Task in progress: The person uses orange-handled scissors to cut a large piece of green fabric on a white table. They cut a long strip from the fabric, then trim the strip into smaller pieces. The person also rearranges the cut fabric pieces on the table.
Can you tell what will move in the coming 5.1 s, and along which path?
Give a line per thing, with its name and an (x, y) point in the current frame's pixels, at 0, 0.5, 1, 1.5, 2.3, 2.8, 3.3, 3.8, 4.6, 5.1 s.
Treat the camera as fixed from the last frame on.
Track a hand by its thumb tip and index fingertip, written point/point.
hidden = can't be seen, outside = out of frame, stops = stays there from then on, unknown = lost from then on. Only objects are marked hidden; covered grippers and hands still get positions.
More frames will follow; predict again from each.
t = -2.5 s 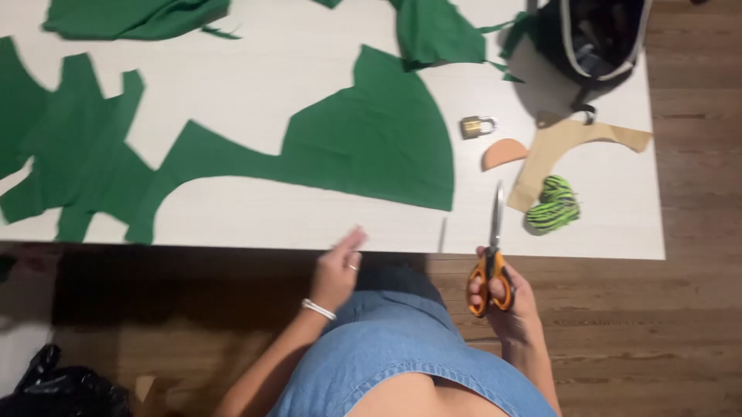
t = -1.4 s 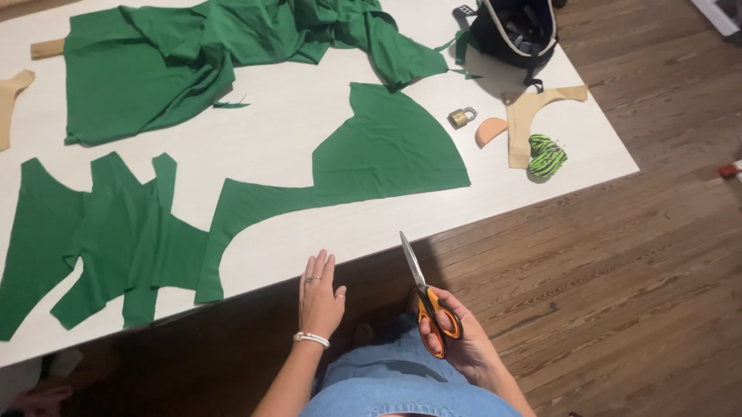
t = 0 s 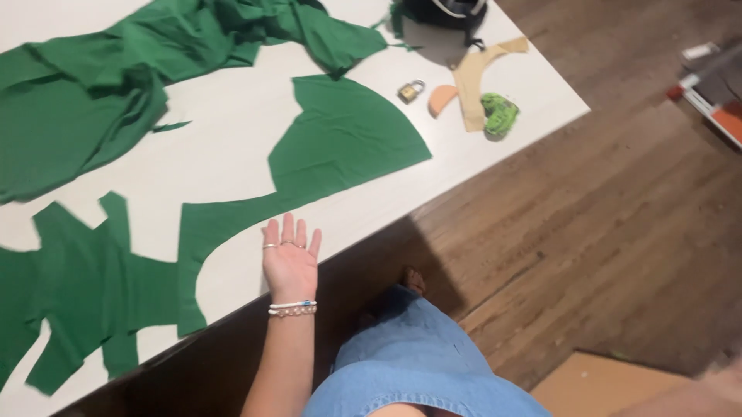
orange-handled scissors: hidden (448, 260) (403, 245) (516, 152) (480, 111) (426, 145) (426, 148) (399, 214) (391, 223) (401, 217)
left hand: (264, 229)/(272, 218) (323, 274)/(321, 268) (268, 300)/(251, 289) (283, 250)/(270, 238) (321, 212)/(311, 196) (361, 195)/(355, 183) (350, 216)/(344, 201) (317, 237)/(310, 222) (331, 232)/(327, 220) (328, 234)/(329, 223)

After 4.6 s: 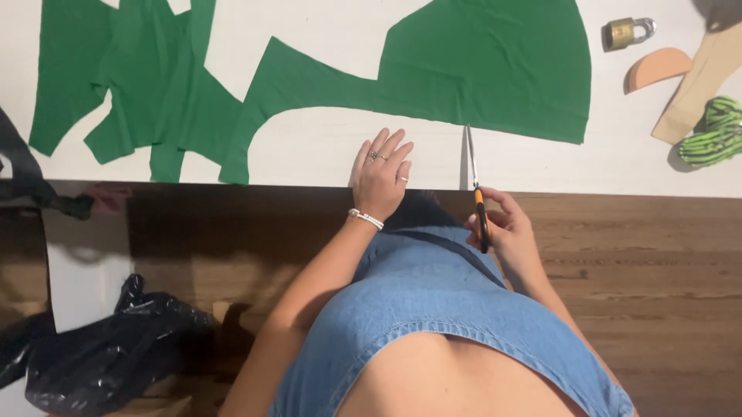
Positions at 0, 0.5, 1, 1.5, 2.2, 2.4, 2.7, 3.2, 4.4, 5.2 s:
orange-handled scissors: (478, 192) (494, 193) (502, 184) (697, 146) (676, 125) (675, 128) (660, 129) (660, 126) (649, 131) (642, 128)
green striped heart pincushion: (713, 134) (713, 134) (713, 134) (713, 134) (713, 134) (713, 134) (730, 103) outside outside outside
left hand: (408, 159)/(411, 142) (403, 158)/(411, 147) (431, 160)/(439, 149) (551, 174)/(563, 151) (572, 170)/(587, 143) (573, 172)/(587, 145) (574, 169)/(584, 145) (577, 166)/(581, 142) stops
right hand: (470, 221)/(478, 189) (481, 223)/(496, 189) (506, 222)/(503, 180) (731, 166)/(696, 148) (713, 137)/(675, 126) (710, 139)/(675, 127) (699, 144)/(665, 128) (696, 143)/(660, 121) (685, 149)/(650, 127) (680, 144)/(643, 122)

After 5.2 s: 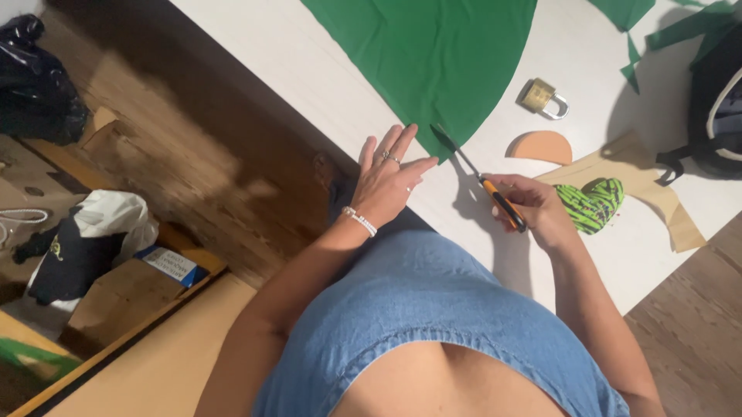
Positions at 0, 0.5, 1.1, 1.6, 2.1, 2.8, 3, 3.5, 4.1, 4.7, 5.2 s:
orange-handled scissors: (483, 181) (481, 179) (470, 167) (464, 161) (463, 160) (458, 149) (459, 150) (452, 142) (449, 136) (442, 124) (439, 118)
right hand: (495, 213)/(489, 178) (490, 210)/(486, 176) (477, 200)/(474, 167) (474, 192)/(473, 160) (471, 193)/(468, 161) (464, 180)/(460, 149) (465, 181)/(461, 149) (461, 174)/(457, 144) (459, 168)/(452, 138) (451, 158)/(446, 127) (447, 148)/(445, 118)

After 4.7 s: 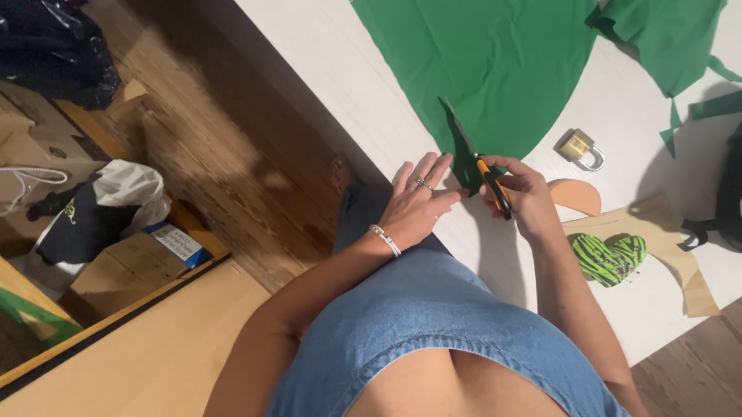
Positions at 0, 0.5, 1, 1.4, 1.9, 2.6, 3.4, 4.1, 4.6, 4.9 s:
orange-handled scissors: (479, 160) (477, 154) (474, 151) (469, 142) (467, 138) (463, 126) (454, 111) (449, 101) (446, 96) (442, 88)
right hand: (483, 194)/(482, 163) (481, 184)/(482, 154) (477, 182)/(479, 154) (472, 171)/(472, 144) (468, 166)/(469, 139) (467, 157)/(466, 130) (457, 140)/(458, 115) (454, 128)/(453, 104) (452, 125)/(449, 99) (445, 115)/(442, 90)

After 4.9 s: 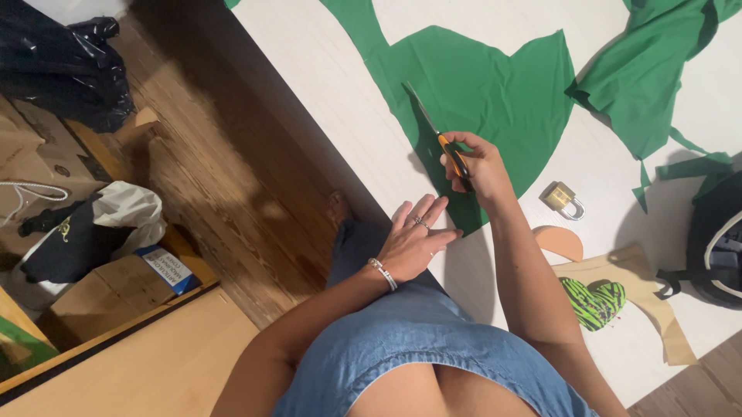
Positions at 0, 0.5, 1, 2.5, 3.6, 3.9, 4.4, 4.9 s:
orange-handled scissors: (442, 138) (438, 135) (434, 132) (419, 107) (415, 93) (416, 95) (421, 83) (702, 264)
long green fabric strip: hidden hidden (427, 167) (425, 155) (423, 150) (422, 150) (424, 146) (441, 163)
left hand: (442, 246)/(456, 234) (422, 187)/(429, 178) (408, 126)/(391, 95) stops
right hand: (444, 162)/(442, 140) (443, 162)/(440, 139) (435, 156)/(437, 135) (421, 133)/(423, 112) (416, 115)/(417, 100) (416, 118)/(417, 102) (424, 106)/(425, 87) (715, 282)/(684, 311)

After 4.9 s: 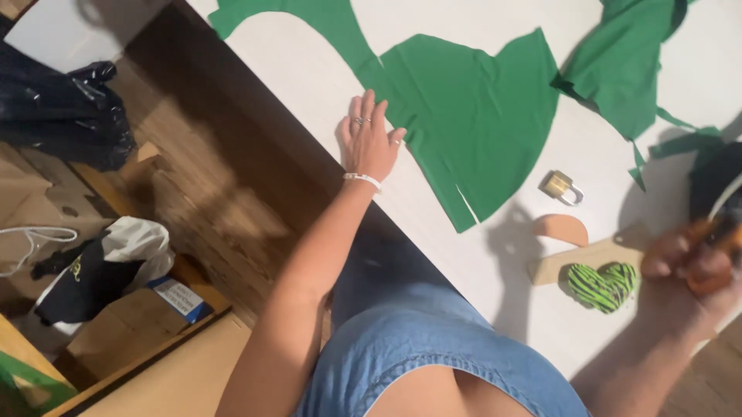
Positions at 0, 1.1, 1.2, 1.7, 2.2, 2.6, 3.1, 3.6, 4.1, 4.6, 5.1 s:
orange-handled scissors: (710, 232) (561, 315) (550, 312) (538, 265) (534, 268) (534, 268) (534, 268) (534, 268) (534, 268) (535, 269) (545, 272)
large curved green fabric piece: (478, 114) (497, 96) stops
long green fabric strip: (427, 160) (427, 160) (427, 160) (414, 125) (403, 116) (389, 102) (404, 124) (422, 137) (439, 150) (439, 159) (436, 164)
left hand: (401, 132)/(384, 102) (481, 124)/(482, 103) (474, 119)/(474, 90) (371, 83)/(376, 66) (349, 87)/(359, 66) (332, 47)/(348, 35) (353, 79)/(366, 79) (366, 100)/(382, 93) (443, 203)/(463, 190) (464, 241)/(477, 236) (398, 212)/(401, 192)
right hand: (725, 249)/(699, 281) (566, 350)/(561, 320) (559, 346)/(553, 313) (538, 295)/(539, 283) (444, 218)/(457, 202) (425, 210)/(436, 190) (417, 201)/(441, 189) (505, 273)/(545, 265) (622, 398)/(628, 392) (520, 301)/(554, 278) (542, 308)/(555, 280)

